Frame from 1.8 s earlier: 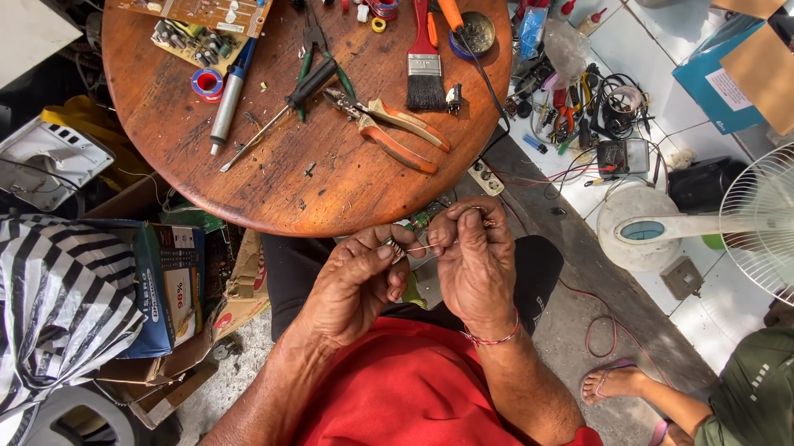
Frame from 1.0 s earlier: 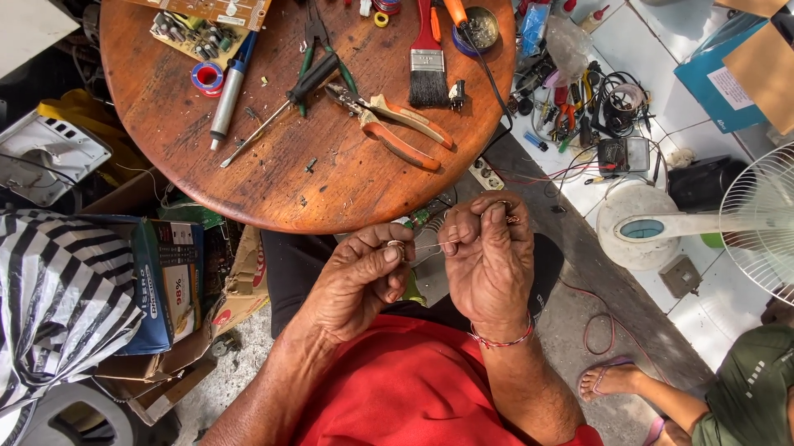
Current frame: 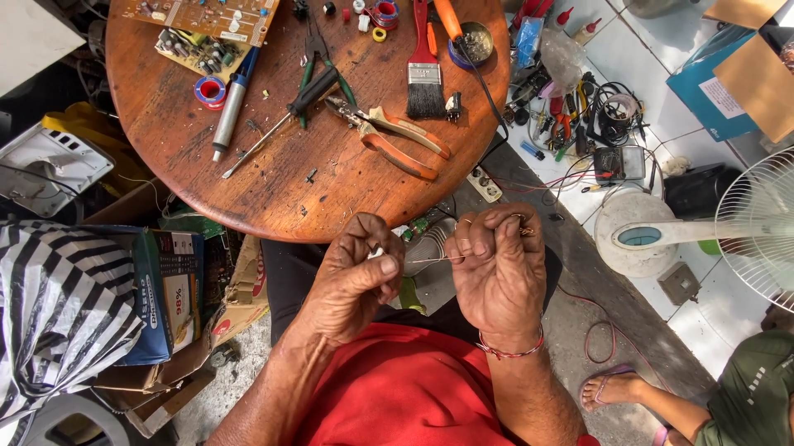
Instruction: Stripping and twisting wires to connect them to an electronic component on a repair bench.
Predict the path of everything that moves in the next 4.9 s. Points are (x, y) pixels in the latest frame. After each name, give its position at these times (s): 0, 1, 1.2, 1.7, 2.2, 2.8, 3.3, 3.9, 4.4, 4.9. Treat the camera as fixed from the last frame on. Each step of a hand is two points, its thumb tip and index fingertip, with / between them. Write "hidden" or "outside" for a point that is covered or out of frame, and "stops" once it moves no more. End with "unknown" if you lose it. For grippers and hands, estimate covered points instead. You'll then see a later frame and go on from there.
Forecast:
small white bobbin with copper windings: (376, 254) (383, 236) (391, 253) (382, 254) (370, 244) (369, 249) (368, 248) (367, 248) (376, 244) (386, 241)
thin copper wire: (435, 259) (434, 242) (442, 256) (442, 249) (443, 258) (451, 239) (420, 238) (389, 248) (406, 248) (424, 248)
left hand: (396, 256)/(384, 233) (401, 245)/(394, 237) (416, 257)/(412, 260) (374, 253)/(391, 244) (387, 243)/(384, 234) (391, 255)/(393, 250) (386, 241)/(387, 225) (376, 252)/(384, 234) (395, 246)/(395, 229) (388, 241)/(393, 230)
right hand: (513, 221)/(495, 226) (511, 245)/(490, 253) (530, 226)/(511, 231) (541, 211)/(524, 214) (552, 228)/(532, 233) (556, 200)/(541, 200) (417, 247)/(399, 211) (390, 258)/(381, 243) (406, 245)/(393, 242) (421, 246)/(406, 246)

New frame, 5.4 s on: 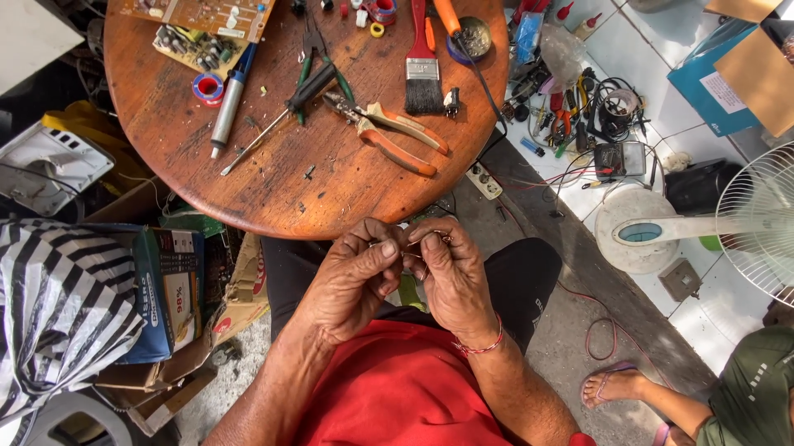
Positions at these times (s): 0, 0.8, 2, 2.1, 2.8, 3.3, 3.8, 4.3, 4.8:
small white bobbin with copper windings: (375, 245) (391, 252) (394, 253) (394, 261) (400, 255) (394, 256) (393, 258) (386, 245) (367, 193)
thin copper wire: (419, 244) (426, 230) (429, 259) (428, 260) (424, 257) (426, 254) (432, 259) (425, 241) (382, 190)
left hand: (393, 244)/(392, 241) (378, 251)/(397, 237) (387, 262)/(403, 245) (383, 264)/(402, 250) (397, 247)/(409, 238) (390, 248)/(399, 241) (397, 244)/(406, 228) (379, 232)/(399, 226) (362, 186)/(376, 180)
right hand: (431, 234)/(415, 241) (449, 219)/(431, 224) (465, 211)/(448, 221) (468, 212)/(451, 220) (471, 215)/(453, 222) (473, 220)/(452, 223) (496, 218)/(475, 224) (459, 217)/(447, 213) (391, 197)/(379, 174)

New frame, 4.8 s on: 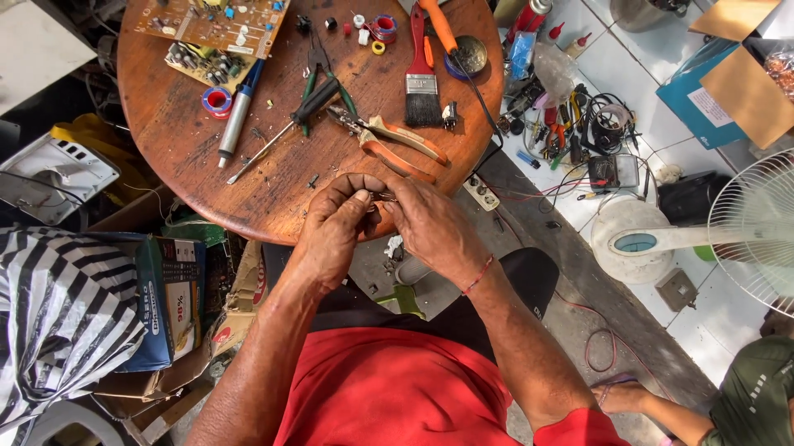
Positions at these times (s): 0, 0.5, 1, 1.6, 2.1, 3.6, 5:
small white bobbin with copper windings: (371, 202) (362, 195) (353, 194) (345, 200) hidden (360, 209) hidden
thin copper wire: (385, 198) (377, 202) (391, 200) (386, 208) (376, 183) (392, 202) (399, 181)
left hand: (366, 195)/(380, 189) (373, 195)/(372, 185) (362, 191)/(357, 185) (343, 184)/(350, 181) (376, 190)/(365, 186) (377, 209)/(371, 197) (392, 216)/(377, 190)
right hand: (394, 206)/(382, 183) (382, 202)/(384, 203) (358, 201)/(359, 199) (368, 208)/(371, 207) (388, 173)/(372, 185) (402, 170)/(394, 165) (391, 180)/(382, 173)

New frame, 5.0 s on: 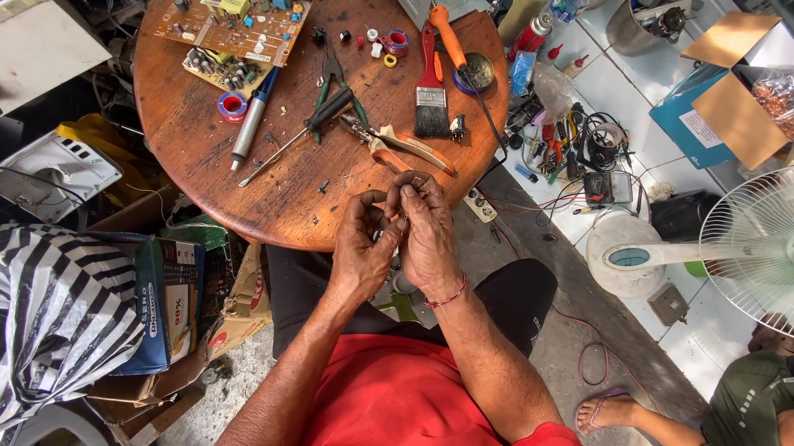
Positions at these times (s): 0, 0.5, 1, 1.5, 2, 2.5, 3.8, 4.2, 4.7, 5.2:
thin copper wire: (411, 188) (400, 198) (398, 205) (376, 201) (389, 189) (368, 188) (364, 218) (387, 243) (391, 227) (389, 216)
left hand: (402, 223)/(387, 196) (391, 220)/(387, 206) (382, 234)/(369, 227) (362, 201)/(369, 209) (394, 215)/(377, 186) (368, 200)/(366, 193) (378, 225)/(380, 234) (390, 238)/(397, 245) (381, 225)/(400, 232) (391, 225)/(393, 244)
right hand: (404, 187)/(395, 180) (388, 195)/(378, 188) (377, 203)/(368, 199) (385, 186)/(375, 173) (395, 185)/(379, 174) (391, 195)/(375, 171) (378, 243)/(354, 204) (378, 281)/(358, 203) (414, 198)/(396, 191) (403, 204)/(391, 193)

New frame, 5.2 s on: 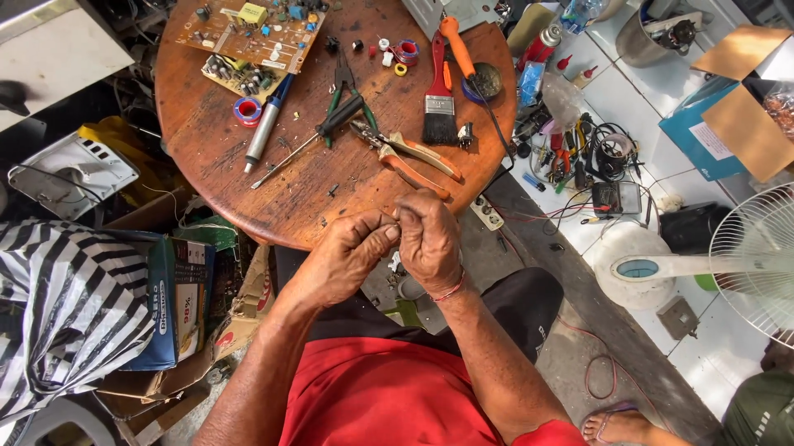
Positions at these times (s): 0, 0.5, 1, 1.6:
small white bobbin with copper windings: (361, 254) (349, 256) (338, 259) (344, 232)
thin copper wire: (395, 219) hidden hidden (368, 212)
left hand: (396, 228)/(398, 247) (372, 245)/(374, 258) (351, 250)/(347, 248) (352, 206)/(351, 209)
right hand: (407, 207)/(397, 197) (343, 267)/(338, 224) (356, 260)/(329, 221) (384, 213)/(366, 200)

